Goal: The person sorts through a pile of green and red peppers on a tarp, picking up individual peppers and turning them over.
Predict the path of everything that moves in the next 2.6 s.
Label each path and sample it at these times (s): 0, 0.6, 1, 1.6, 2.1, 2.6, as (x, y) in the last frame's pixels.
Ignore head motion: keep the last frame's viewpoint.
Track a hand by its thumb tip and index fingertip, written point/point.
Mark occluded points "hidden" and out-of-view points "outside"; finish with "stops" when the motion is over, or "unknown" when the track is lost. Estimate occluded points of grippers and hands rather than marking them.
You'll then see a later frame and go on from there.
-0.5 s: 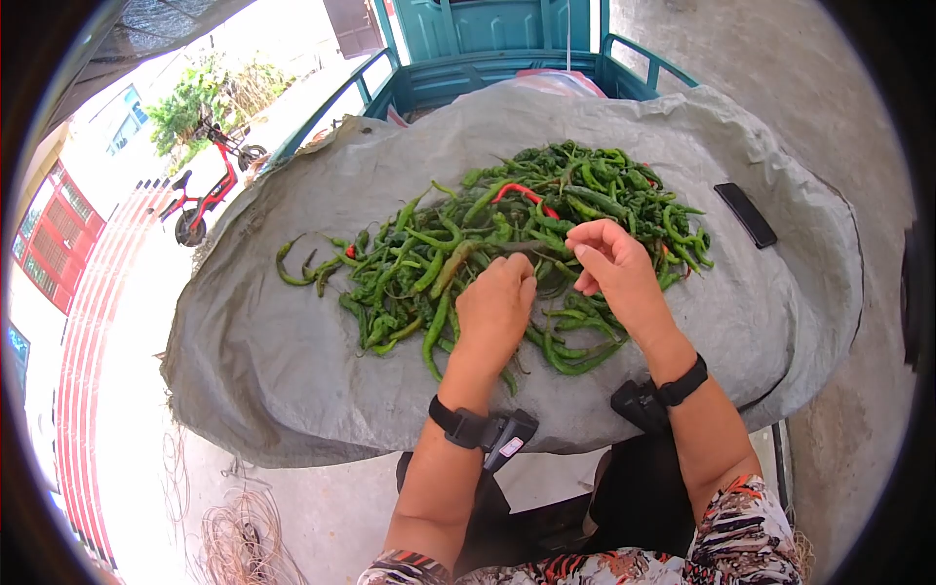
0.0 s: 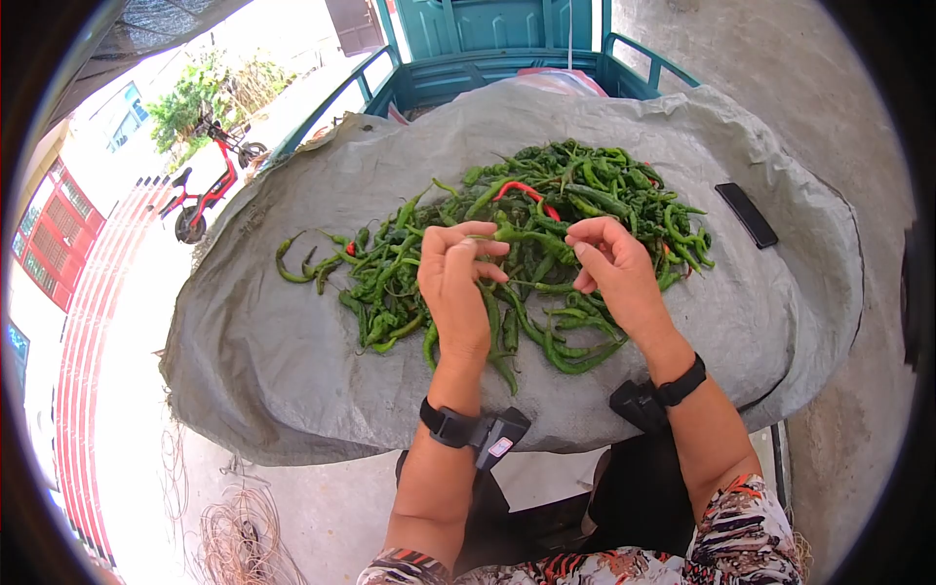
long green pepper: (526, 237) (497, 265) (544, 205) (525, 236) stops
small dark brownish pepper: hidden hidden hidden (511, 291) (530, 273) (546, 210)
left hand: (464, 242)/(473, 242) (411, 240)/(420, 245) (502, 258)/(496, 232) (501, 300)/(513, 280) (514, 280)/(509, 261) (493, 281)/(502, 260)
right hand: (580, 247)/(572, 235) (540, 292)/(531, 279) (570, 252)/(567, 239) (561, 284)/(551, 263) (553, 280)/(547, 266) (597, 222)/(597, 202)

